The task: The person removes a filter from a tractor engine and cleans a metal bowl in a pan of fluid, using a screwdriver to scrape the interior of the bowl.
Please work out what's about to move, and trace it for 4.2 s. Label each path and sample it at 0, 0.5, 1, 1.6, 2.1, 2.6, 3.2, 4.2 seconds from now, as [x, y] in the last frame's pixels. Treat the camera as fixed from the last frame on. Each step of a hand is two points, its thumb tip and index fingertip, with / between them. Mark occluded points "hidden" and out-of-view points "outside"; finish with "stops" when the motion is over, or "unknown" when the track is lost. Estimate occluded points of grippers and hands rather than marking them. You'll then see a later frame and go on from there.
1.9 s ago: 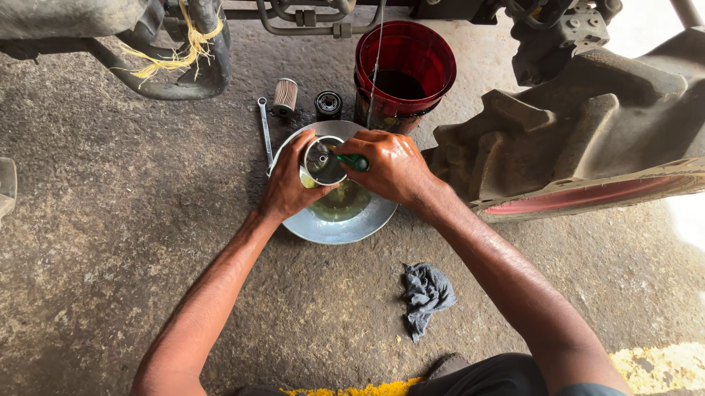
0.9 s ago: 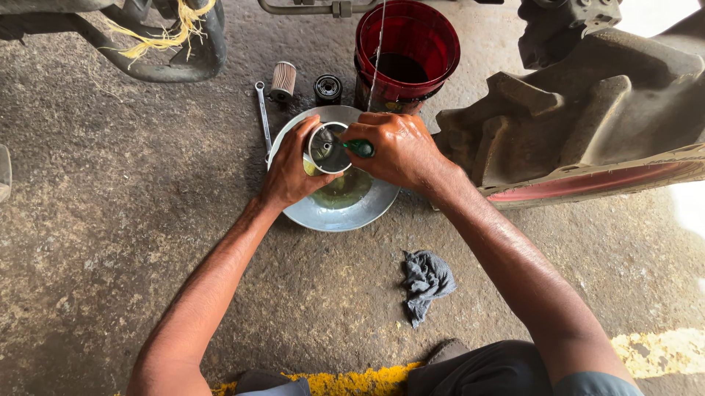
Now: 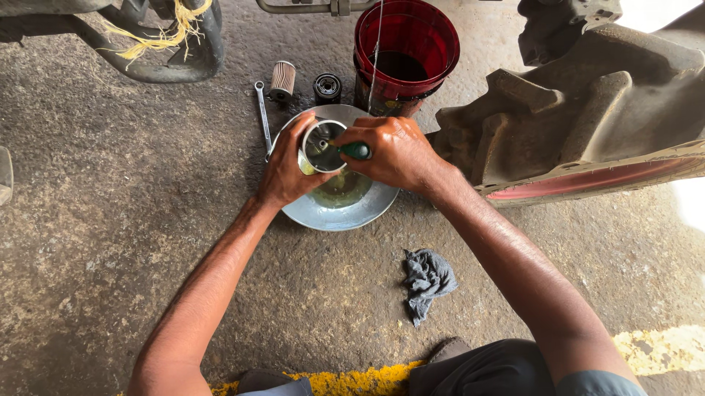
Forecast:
cylindrical metal filter bowl: [325, 147] [324, 144] [326, 148] [326, 144] [371, 96] stops
green-handled screwdriver: [343, 148] [342, 163] [345, 151] [378, 147] [379, 263] [368, 279] stops
left hand: [337, 173]/[309, 116] [336, 171]/[308, 113] [338, 172]/[309, 116] [337, 167]/[309, 121] [384, 117]/[364, 81] [388, 112]/[362, 74] [310, 95]/[313, 88] [326, 113]/[328, 111]
right hand: [345, 162]/[338, 146] [346, 173]/[332, 158] [350, 166]/[339, 150] [375, 155]/[373, 150] [375, 263]/[368, 251] [365, 130]/[400, 73] [360, 113]/[397, 74] [359, 116]/[396, 80]

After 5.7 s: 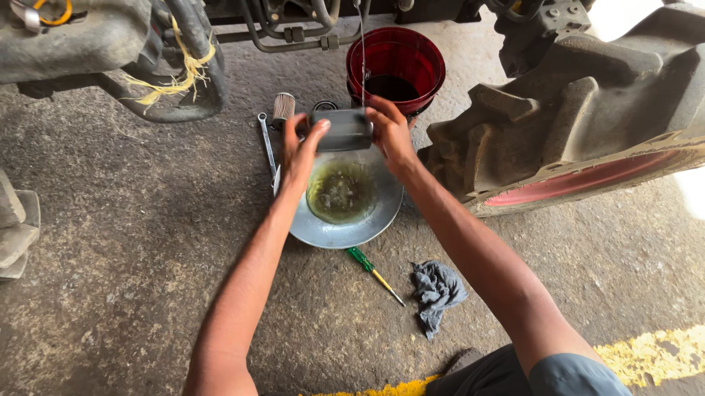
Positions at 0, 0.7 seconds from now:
left hand: [326, 127]/[308, 115] [312, 132]/[335, 136]
right hand: [367, 113]/[367, 101] [360, 128]/[358, 120]

